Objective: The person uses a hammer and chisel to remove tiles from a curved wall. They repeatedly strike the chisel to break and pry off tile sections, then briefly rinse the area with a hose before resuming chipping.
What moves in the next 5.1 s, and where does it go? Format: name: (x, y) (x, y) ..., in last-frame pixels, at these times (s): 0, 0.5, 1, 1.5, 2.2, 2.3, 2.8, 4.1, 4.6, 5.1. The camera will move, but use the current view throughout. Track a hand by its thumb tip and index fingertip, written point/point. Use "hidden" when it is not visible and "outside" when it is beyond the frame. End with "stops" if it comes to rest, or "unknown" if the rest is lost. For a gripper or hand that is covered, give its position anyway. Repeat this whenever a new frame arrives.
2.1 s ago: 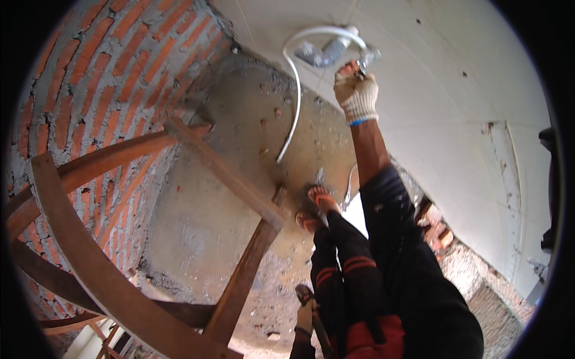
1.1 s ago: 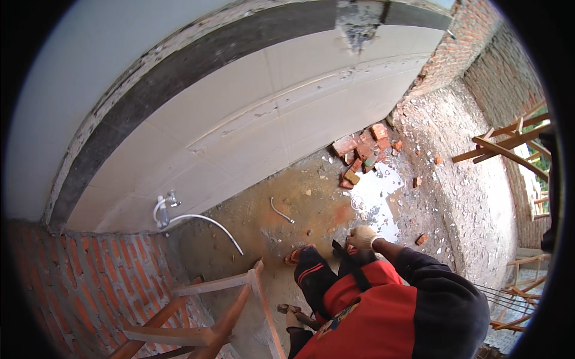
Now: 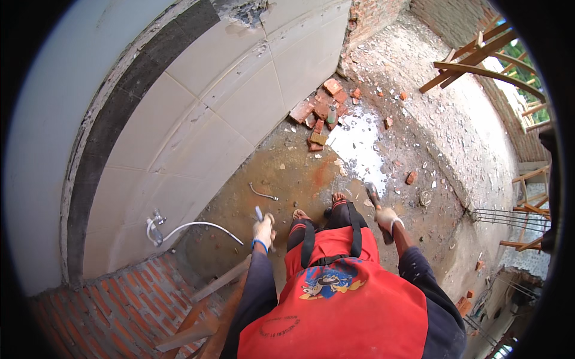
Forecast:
short-handled sledgehammer: (377, 206) (399, 170) (415, 138) (404, 81) (381, 72) (377, 65) (375, 55) (381, 18) (358, 20) (350, 42)
steel chisel: (259, 215) (268, 233) (317, 187) (327, 195) (332, 172) (341, 156) (368, 126) (290, 3) (353, 45) (374, 66)
left hand: (268, 213)/(271, 222) (275, 234)/(278, 238) (322, 184)/(329, 188) (334, 194)/(339, 197) (334, 167)/(343, 168) (343, 151)/(351, 151) (368, 118)/(373, 124) (304, 0)/outside (333, 42)/(339, 42) (369, 59)/(362, 62)
right hand: (376, 214)/(377, 221) (378, 251)/(378, 256) (419, 153)/(418, 153) (415, 110)/(409, 104) (399, 93)/(402, 91) (402, 85)/(402, 82) (401, 68)/(400, 66) (396, 40)/(393, 37) (378, 48)/(380, 41) (379, 62)/(377, 57)

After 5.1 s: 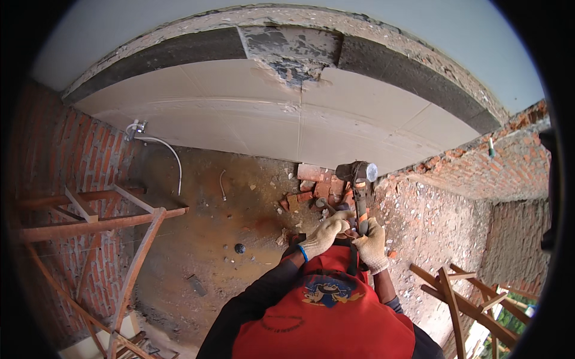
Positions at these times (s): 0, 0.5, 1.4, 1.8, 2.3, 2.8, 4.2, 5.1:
short-handled sledgehammer: (358, 189) (359, 195) (392, 245) (411, 216) (454, 192) (433, 183) (395, 147) (390, 137)
steel chisel: (346, 230) (290, 202) (338, 100) (338, 99) (337, 101) (344, 99) (339, 98) (337, 99)
left hand: (347, 222)/(349, 213) (302, 201)/(301, 202) (367, 106)/(352, 109) (358, 96)/(344, 99) (354, 94)/(343, 95) (356, 90)/(347, 98) (350, 84)/(339, 96) (349, 87)/(341, 97)
right hand: (351, 233)/(358, 228) (356, 236)/(359, 232) (388, 254)/(388, 255) (400, 247)/(400, 238) (410, 198)/(416, 182) (389, 187)/(390, 183) (370, 181)/(373, 174) (377, 179)/(380, 175)

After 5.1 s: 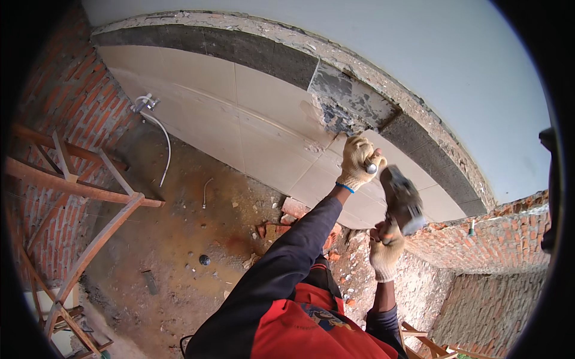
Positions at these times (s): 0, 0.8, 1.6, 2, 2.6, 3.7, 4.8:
short-handled sledgehammer: (400, 205) (374, 200) (400, 259) (395, 257) (382, 234) (369, 229) (361, 257)
steel chisel: (365, 158) (360, 154) (360, 161) (360, 161) (361, 157) (356, 160) (328, 194)
left hand: (379, 151)/(369, 158) (378, 157)/(368, 160) (374, 159)/(367, 159) (373, 157)/(365, 160) (377, 163)/(371, 160) (371, 158)/(365, 157) (322, 213)/(332, 198)
right hand: (379, 237)/(382, 234) (366, 229)/(369, 225) (380, 235)/(378, 233) (385, 233)/(383, 228) (360, 251)/(369, 243) (365, 243)/(370, 238) (360, 282)/(364, 281)

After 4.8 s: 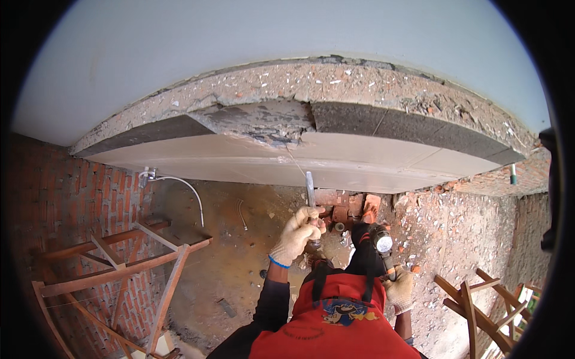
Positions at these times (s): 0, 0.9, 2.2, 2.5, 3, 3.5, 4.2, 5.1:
short-handled sledgehammer: (383, 250) (373, 263) (335, 259) (339, 259) (325, 229) (333, 219) (340, 280) (345, 265)
steel chisel: (312, 208) (300, 179) (305, 172) (307, 172) (305, 170) (308, 165) stops
left hand: (311, 230)/(317, 210) (304, 165)/(302, 180) (304, 151)/(307, 160) (306, 151)/(310, 158) (310, 153)/(311, 165) (311, 152)/(314, 158) (312, 152)/(314, 159) (314, 153)/(319, 155)
right hand: (386, 279)/(389, 277) (342, 284)/(348, 286) (329, 270)/(338, 264) (331, 254)/(333, 249) (330, 247)/(334, 247) (334, 249)/(337, 245) (330, 250)/(334, 247) (333, 247)/(340, 250)

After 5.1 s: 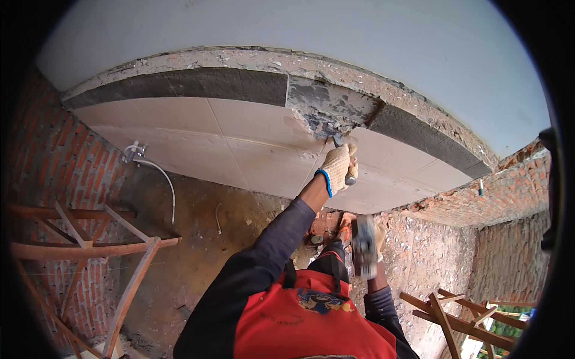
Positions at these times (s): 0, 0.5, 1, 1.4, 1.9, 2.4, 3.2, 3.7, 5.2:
short-handled sledgehammer: (365, 246) (359, 209) (350, 206) (348, 209) (362, 203) (377, 200) (352, 207) (350, 204) (374, 195)
right hand: (354, 230)/(361, 232) (357, 227)/(357, 227) (353, 229)/(357, 229) (357, 230)/(357, 221) (356, 233)/(356, 228) (362, 227)/(364, 224) (355, 226)/(359, 229) (356, 228)/(357, 224) (369, 226)/(370, 222)

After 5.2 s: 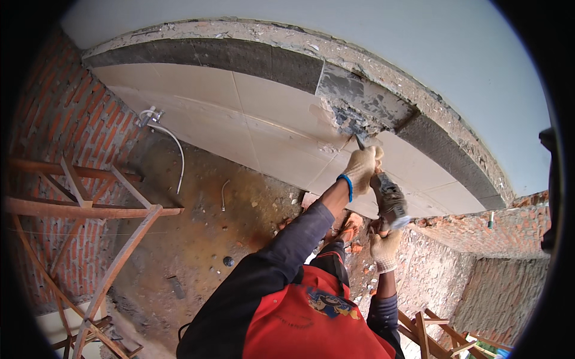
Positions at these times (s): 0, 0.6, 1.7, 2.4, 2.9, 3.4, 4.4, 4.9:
short-handled sledgehammer: (389, 205) (388, 202) (407, 229) (399, 195) (412, 216) (396, 243) (399, 248) (466, 234)
steel chisel: (367, 158) (370, 154) (373, 154) (374, 154) (377, 154) (362, 164) (373, 154) (380, 138)
left hand: (376, 146)/(380, 155) (377, 145)/(380, 148) (378, 139)/(382, 146) (379, 138)/(381, 142) (381, 138)/(382, 143) (371, 152)/(374, 159) (365, 135)/(368, 142) (371, 122)/(368, 126)
right hand: (378, 235)/(379, 232) (375, 226)/(379, 225) (385, 229)/(388, 224) (379, 230)/(380, 229) (390, 228)/(391, 227) (368, 271)/(370, 261) (369, 272)/(373, 266) (420, 252)/(442, 223)

